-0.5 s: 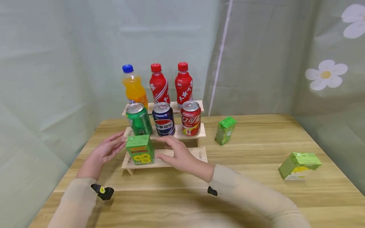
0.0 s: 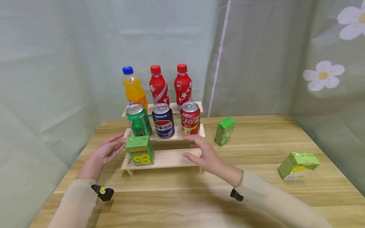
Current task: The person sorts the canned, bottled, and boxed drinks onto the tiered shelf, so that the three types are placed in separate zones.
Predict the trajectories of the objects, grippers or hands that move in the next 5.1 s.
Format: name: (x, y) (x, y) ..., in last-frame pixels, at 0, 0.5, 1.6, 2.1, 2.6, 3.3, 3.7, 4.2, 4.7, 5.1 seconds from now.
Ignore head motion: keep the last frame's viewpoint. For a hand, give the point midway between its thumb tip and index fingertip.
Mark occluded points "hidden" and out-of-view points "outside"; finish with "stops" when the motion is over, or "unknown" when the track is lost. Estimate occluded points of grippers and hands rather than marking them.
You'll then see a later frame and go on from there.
green grape juice carton: (225, 132) (225, 132) (225, 132) (224, 131) (225, 133) (225, 135) (223, 137) (218, 139) (214, 139) (214, 138)
right hand: (177, 147) (202, 130) (221, 121) (220, 122) (224, 125) (226, 131) (222, 133) (218, 135) (214, 135) (214, 134)

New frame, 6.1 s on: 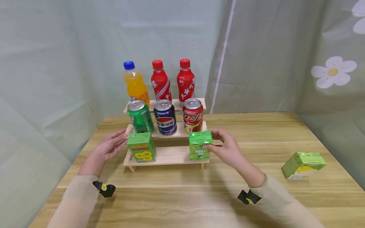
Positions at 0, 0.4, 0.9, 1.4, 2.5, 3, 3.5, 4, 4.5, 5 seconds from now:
green grape juice carton: (200, 146) (187, 146) (174, 147) (168, 146) stops
right hand: (199, 140) (186, 140) (172, 141) (167, 139) (184, 151) (210, 155) (243, 154) (273, 150) (297, 151) (304, 152)

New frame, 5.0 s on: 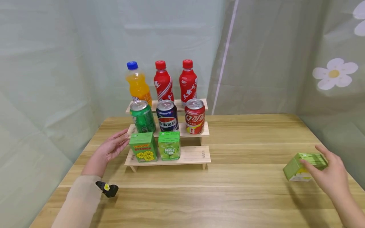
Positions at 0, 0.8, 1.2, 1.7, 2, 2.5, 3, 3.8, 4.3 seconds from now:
light green, yellow and white drink carton: (305, 167) (297, 167) (293, 167) (287, 168) (284, 169) (272, 165) (251, 158) (213, 146) (196, 144)
right hand: (305, 153) (303, 158) (296, 161) (292, 165) (288, 167) (277, 161) (256, 156) (214, 140) (196, 138)

